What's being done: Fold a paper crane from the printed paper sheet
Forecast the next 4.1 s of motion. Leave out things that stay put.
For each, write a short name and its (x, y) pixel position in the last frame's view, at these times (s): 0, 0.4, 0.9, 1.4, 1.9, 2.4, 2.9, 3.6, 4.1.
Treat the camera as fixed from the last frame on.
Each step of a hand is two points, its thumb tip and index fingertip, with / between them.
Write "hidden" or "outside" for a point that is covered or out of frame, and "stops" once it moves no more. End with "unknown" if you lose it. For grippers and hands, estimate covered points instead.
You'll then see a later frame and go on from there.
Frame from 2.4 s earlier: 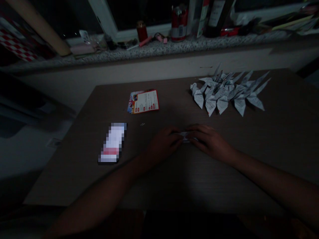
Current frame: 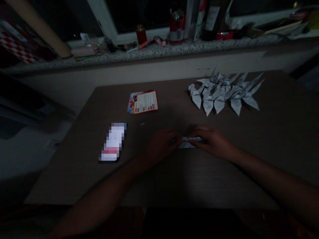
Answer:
partly folded printed paper crane: (185, 142) (185, 141) (185, 140) (187, 141) (186, 142) (186, 141) (187, 140) (174, 141) (180, 141)
left hand: (181, 142)/(181, 140) (177, 141)/(178, 139) (182, 140)/(182, 139) (181, 143)/(182, 141) (185, 141)/(183, 142) (181, 141)/(181, 141) (182, 141)/(180, 142) (179, 134)/(175, 134) (179, 133)/(172, 136)
right hand: (190, 141)/(188, 141) (191, 139)/(190, 137) (189, 140)/(190, 138) (188, 141)/(189, 140) (187, 140)/(190, 142) (196, 140)/(188, 142) (194, 134)/(195, 138) (195, 130)/(195, 132) (183, 148)/(186, 140)

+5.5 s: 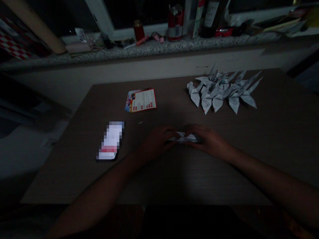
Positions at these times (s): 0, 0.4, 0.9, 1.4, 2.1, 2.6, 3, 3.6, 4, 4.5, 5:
partly folded printed paper crane: (183, 137) (183, 139) (183, 140) (183, 140) (182, 137) (183, 143) (185, 141) (188, 143) (189, 141) (187, 141) (185, 137)
left hand: (176, 143)/(180, 138) (178, 142)/(181, 139) (179, 142)/(178, 140) (177, 140)/(177, 135) (175, 137)/(176, 133) (179, 141)/(179, 139) (177, 134)/(177, 133) (175, 130)/(177, 137) (170, 124)/(177, 133) (182, 138)/(180, 133) (178, 133)/(173, 134)
right hand: (186, 143)/(184, 138) (187, 141)/(184, 140) (186, 140)/(184, 140) (190, 137)/(187, 135) (189, 136)/(188, 136) (185, 143)/(185, 145) (186, 140)/(189, 145) (186, 139)/(191, 146) (187, 138)/(192, 145) (186, 136)/(190, 143) (186, 136)/(184, 130)

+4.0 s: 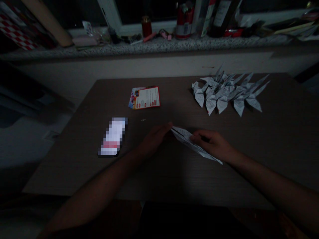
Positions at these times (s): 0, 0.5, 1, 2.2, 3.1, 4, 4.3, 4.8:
partly folded printed paper crane: (191, 141) (190, 141) (188, 137) (186, 134) (184, 140) stops
left hand: (174, 123)/(180, 133) (185, 137)/(183, 133) (181, 132)/(175, 134) (183, 133)/(176, 130) (182, 140)/(186, 131) (182, 145)/(188, 135) (182, 144)/(187, 136) (178, 144)/(183, 136)
right hand: (190, 138)/(194, 145) (189, 136)/(193, 143) (188, 136)/(187, 130) (187, 134)/(189, 134) (186, 139)/(181, 134) (187, 133)/(177, 122) (184, 127)/(175, 116) (193, 147)/(182, 131)

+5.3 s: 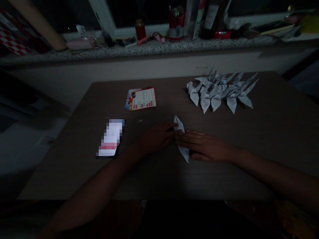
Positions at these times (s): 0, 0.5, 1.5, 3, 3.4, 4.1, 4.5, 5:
left hand: (172, 138)/(181, 132) (169, 135)/(179, 130) (178, 142)/(181, 130) (175, 142)/(178, 137) (175, 143)/(179, 136) (174, 142)/(177, 138) (176, 139)/(177, 137) (177, 137)/(176, 134)
right hand: (190, 159)/(176, 144) (188, 158)/(175, 140) (197, 171)/(181, 159) (188, 142)/(180, 139) (188, 140)/(181, 138) (188, 140)/(181, 139) (187, 139)/(181, 137) (184, 137)/(182, 136)

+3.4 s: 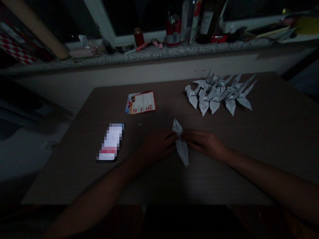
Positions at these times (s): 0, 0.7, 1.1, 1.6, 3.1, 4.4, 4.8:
partly folded printed paper crane: (180, 142) (181, 143) (181, 142) (180, 143) (178, 135) stops
left hand: (175, 146)/(178, 139) (174, 145)/(177, 141) (175, 143)/(176, 140) (177, 140)/(176, 137) (174, 141)/(175, 133) (174, 148)/(178, 139) (173, 152)/(178, 141)
right hand: (187, 143)/(181, 141) (187, 143)/(181, 142) (186, 142)/(180, 140) (184, 140)/(181, 139) (183, 143)/(178, 140) (185, 139)/(176, 132) (184, 145)/(178, 130)

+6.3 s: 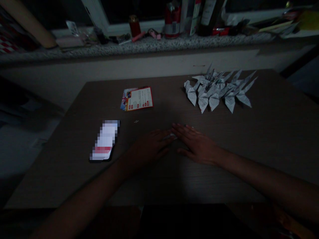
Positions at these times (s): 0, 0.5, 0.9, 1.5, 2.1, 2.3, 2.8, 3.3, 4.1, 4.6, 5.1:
partly folded printed paper crane: (173, 135) (175, 133) (174, 134) (173, 135) (175, 134) (175, 134) (176, 135) (176, 135) (166, 136) (165, 139) (174, 141)
left hand: (169, 149)/(176, 138) (169, 150)/(175, 140) (168, 151)/(175, 138) (168, 152)/(174, 137) (168, 152)/(173, 138) (169, 152)/(174, 138) (169, 144)/(172, 137) (170, 141)/(171, 137) (165, 134)/(164, 133) (165, 135)/(162, 135) (168, 140)/(169, 134)
right hand: (177, 151)/(171, 130) (182, 145)/(177, 125) (178, 151)/(172, 129) (177, 154)/(172, 131) (180, 147)/(177, 125) (181, 147)/(177, 126) (184, 142)/(177, 133) (185, 139)/(179, 136) (190, 130)/(188, 126) (181, 146)/(171, 137) (184, 140)/(175, 134)

